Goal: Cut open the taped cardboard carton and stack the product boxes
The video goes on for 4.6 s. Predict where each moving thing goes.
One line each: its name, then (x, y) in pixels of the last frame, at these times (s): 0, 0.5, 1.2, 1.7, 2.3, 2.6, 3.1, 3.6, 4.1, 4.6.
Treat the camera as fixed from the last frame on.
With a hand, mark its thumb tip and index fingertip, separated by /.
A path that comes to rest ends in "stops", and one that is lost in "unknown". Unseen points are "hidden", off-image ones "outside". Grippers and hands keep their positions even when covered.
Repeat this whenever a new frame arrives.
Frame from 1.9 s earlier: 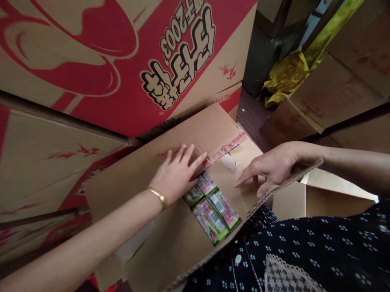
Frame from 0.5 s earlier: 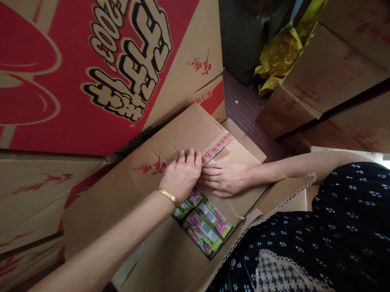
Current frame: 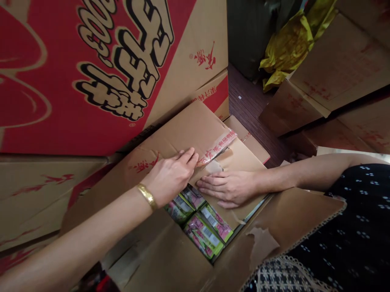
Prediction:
taped cardboard carton of green and pink candy boxes: (171, 203) (173, 203) (168, 207) (167, 205) (169, 205) (169, 205) (172, 207) (181, 212) (187, 212) (188, 208)
left hand: (188, 166)/(198, 157) (183, 170)/(196, 158) (184, 169)/(196, 157) (187, 166)/(195, 161) (186, 164)/(193, 164) (188, 162)/(196, 155) (190, 161)/(217, 143) (201, 199)/(200, 177) (210, 191)/(203, 175) (213, 191)/(205, 172)
right hand: (216, 205)/(197, 191) (226, 134)/(224, 132) (214, 134)/(213, 141) (210, 134)/(209, 138) (212, 165)/(209, 155) (210, 163)/(204, 153) (214, 160)/(210, 158) (214, 160)/(207, 154) (210, 162)/(210, 158) (203, 144)/(207, 148)

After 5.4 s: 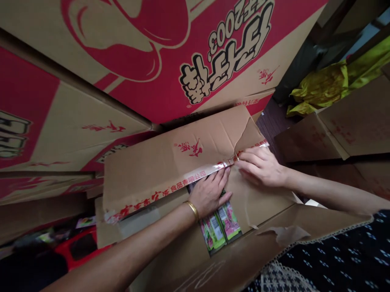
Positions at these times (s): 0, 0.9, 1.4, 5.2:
right hand: (240, 172)/(232, 167) (221, 161)/(210, 154) unknown

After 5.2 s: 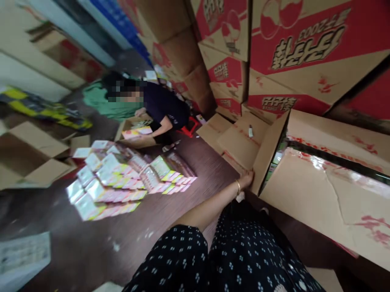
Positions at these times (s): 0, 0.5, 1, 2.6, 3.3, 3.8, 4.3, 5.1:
taped cardboard carton of green and pink candy boxes: hidden (328, 189) (338, 205) hidden (316, 190) (307, 199) (289, 193) (306, 206)

